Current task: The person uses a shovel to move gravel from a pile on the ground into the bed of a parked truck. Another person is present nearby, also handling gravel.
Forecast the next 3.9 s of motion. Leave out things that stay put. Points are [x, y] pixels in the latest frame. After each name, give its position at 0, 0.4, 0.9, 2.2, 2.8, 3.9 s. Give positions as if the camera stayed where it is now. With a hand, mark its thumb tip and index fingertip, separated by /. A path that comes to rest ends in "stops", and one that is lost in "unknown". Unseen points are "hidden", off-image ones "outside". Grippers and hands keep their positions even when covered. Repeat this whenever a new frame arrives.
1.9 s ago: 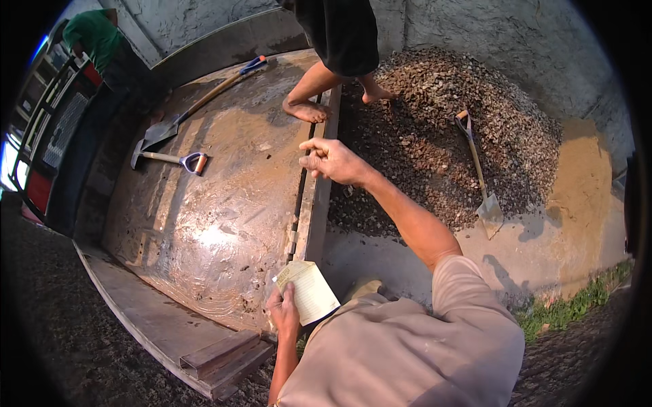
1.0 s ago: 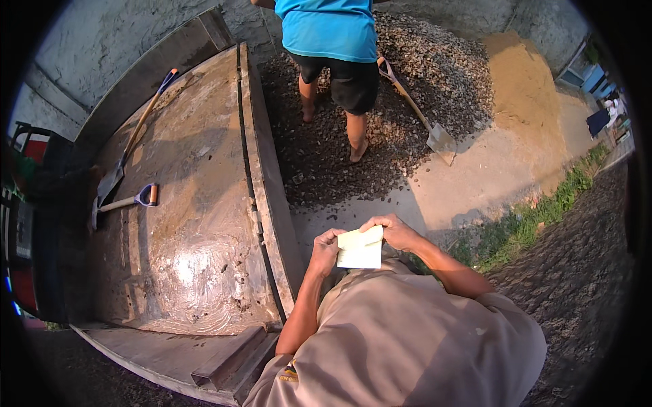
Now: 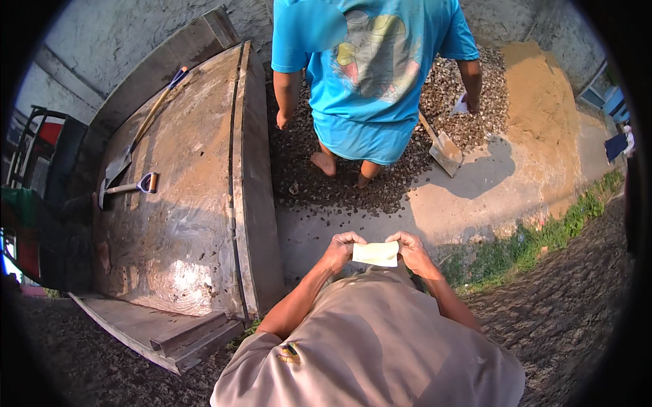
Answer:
pale yellow paper slip: [375, 253] [421, 236] [454, 237] [516, 123] [515, 114] [511, 135]
left hand: [362, 246]/[365, 245] [402, 220]/[408, 218] [456, 226]/[458, 218] [515, 120]/[513, 121] [512, 114]/[510, 111] [503, 137]/[499, 136]
right hand: [392, 243]/[387, 243] [435, 224]/[430, 228] [471, 229]/[465, 220] [520, 114]/[514, 117] [516, 108]/[513, 109] [521, 131]/[512, 131]

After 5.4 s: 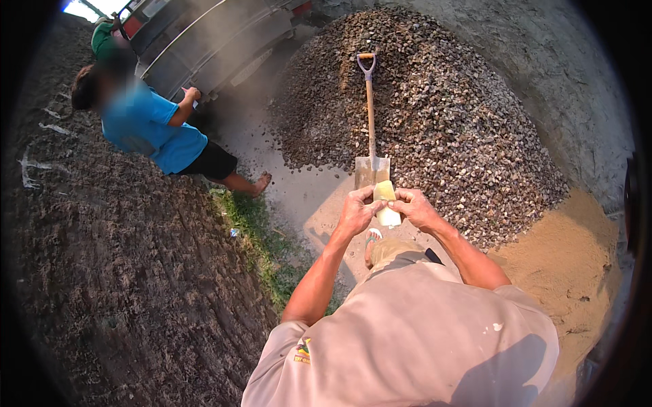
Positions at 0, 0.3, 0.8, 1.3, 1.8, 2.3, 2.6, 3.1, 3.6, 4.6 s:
pale yellow paper slip: [386, 203] [479, 288] hidden hidden hidden hidden hidden hidden hidden hidden
wooden shovel with pale purple D-handle and ribbed orange grip: [371, 122] [371, 122] [371, 122] [371, 122] [371, 122] [371, 122] [371, 122] [371, 122] [377, 119] [356, 130]
left hand: [386, 202]/[386, 193] [366, 290]/[361, 284] [342, 279]/[338, 276] [357, 293]/[352, 292] [352, 295]/[349, 295] [355, 296]/[354, 297] [348, 293]/[348, 291] [380, 279]/[376, 282] [392, 234]/[387, 242] [350, 120]/[344, 104]
right hand: [392, 202]/[392, 209] [486, 291]/[480, 293] [451, 288]/[448, 288] [452, 284]/[449, 286] [447, 285]/[445, 288] [449, 288]/[447, 291] [448, 261]/[448, 269] [390, 129]/[396, 128] [370, 105]/[379, 103] [349, 132]/[352, 130]

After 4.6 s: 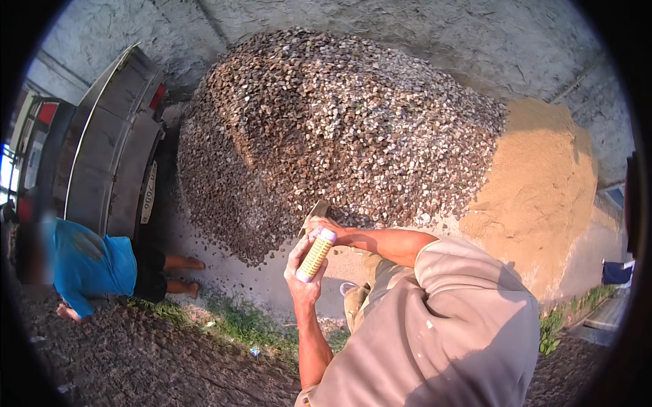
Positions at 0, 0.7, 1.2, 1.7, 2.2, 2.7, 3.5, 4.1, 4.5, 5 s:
wooden shovel with pale purple D-handle and ribbed orange grip: [314, 232] [329, 264] [344, 268] [362, 266] [361, 263] [365, 261] [356, 270] [358, 270] [360, 265] [362, 266]
left hand: [327, 261]/[304, 243] [321, 303]/[314, 288] [362, 294]/[358, 281] [369, 311]/[367, 290] [320, 346]/[318, 343] [330, 317]/[324, 311] [322, 318]/[317, 311] [323, 320]/[316, 317] [326, 314]/[320, 311] [326, 312]/[324, 311]
right hand: [310, 239]/[309, 233] [393, 300]/[397, 290] [408, 318]/[409, 306] [398, 298]/[401, 289] [406, 279]/[418, 256] [407, 277]/[412, 264] [397, 293]/[403, 271] [397, 295]/[399, 278] [410, 288]/[414, 266] [411, 289]/[415, 267]

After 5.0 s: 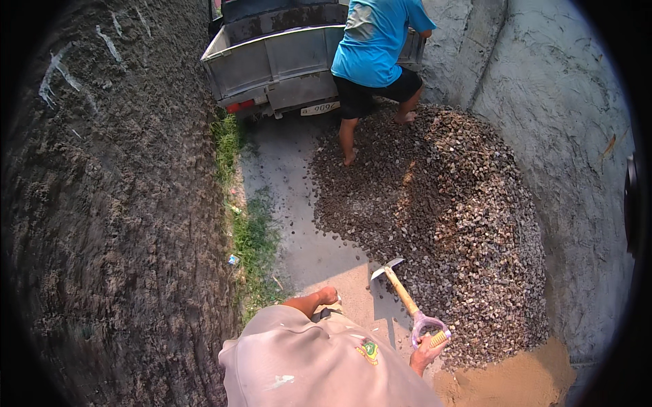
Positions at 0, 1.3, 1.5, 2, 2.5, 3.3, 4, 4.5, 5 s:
wooden shovel with pale purple D-handle and ribbed orange grip: [406, 300] [404, 295] [402, 294] [396, 278] [393, 255] [372, 204] [372, 116] [352, 105] [374, 122]
left hand: [338, 301]/[334, 299] [330, 323]/[335, 318] [320, 307]/[316, 306] [321, 296]/[315, 297] [299, 277]/[295, 279] [269, 234]/[269, 241] [281, 169]/[278, 170] [248, 39]/[243, 34] [254, 32]/[249, 34]
right hand: [427, 338]/[442, 330] [423, 325]/[440, 317] [420, 324]/[435, 316] [430, 294]/[434, 292] [433, 245]/[442, 240] [402, 163]/[413, 166] [427, 74]/[442, 82] [383, 83]/[405, 80] [412, 108]/[416, 115]

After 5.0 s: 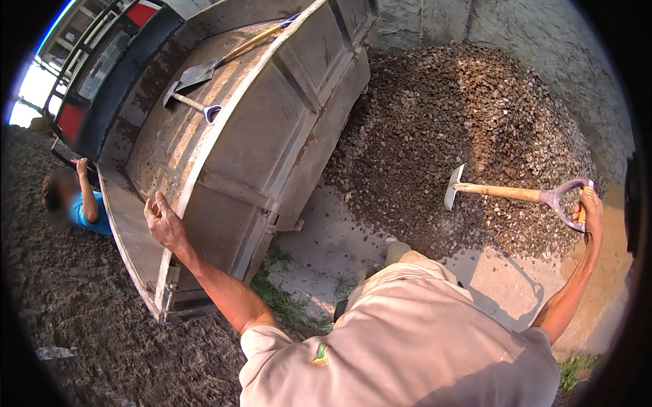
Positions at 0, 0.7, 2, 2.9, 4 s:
wooden shovel with pale purple D-handle and ribbed orange grip: [509, 192] [499, 188] [480, 205] [480, 184] [477, 180]
left hand: [159, 192]/[151, 199] [162, 191]/[157, 195] [179, 189]/[157, 186] [188, 188]/[167, 185] [179, 199]/[160, 195]
right hand: [582, 192]/[580, 191] [564, 179]/[570, 176] [535, 175]/[546, 172] [549, 137]/[560, 124] [549, 151]/[552, 154]

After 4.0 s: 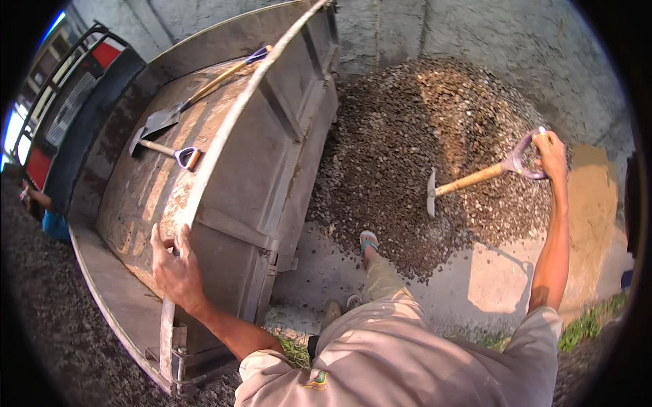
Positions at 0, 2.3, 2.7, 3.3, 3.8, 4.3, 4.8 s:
wooden shovel with pale purple D-handle and ribbed orange grip: [479, 177] [515, 191] [506, 182] [486, 185] [478, 174] [473, 185] [478, 202]
right hand: [536, 136]/[538, 138] [561, 157]/[564, 166] [552, 149]/[558, 154] [545, 138]/[549, 131] [519, 111]/[526, 111] [509, 125]/[515, 115] [516, 152]/[524, 138]

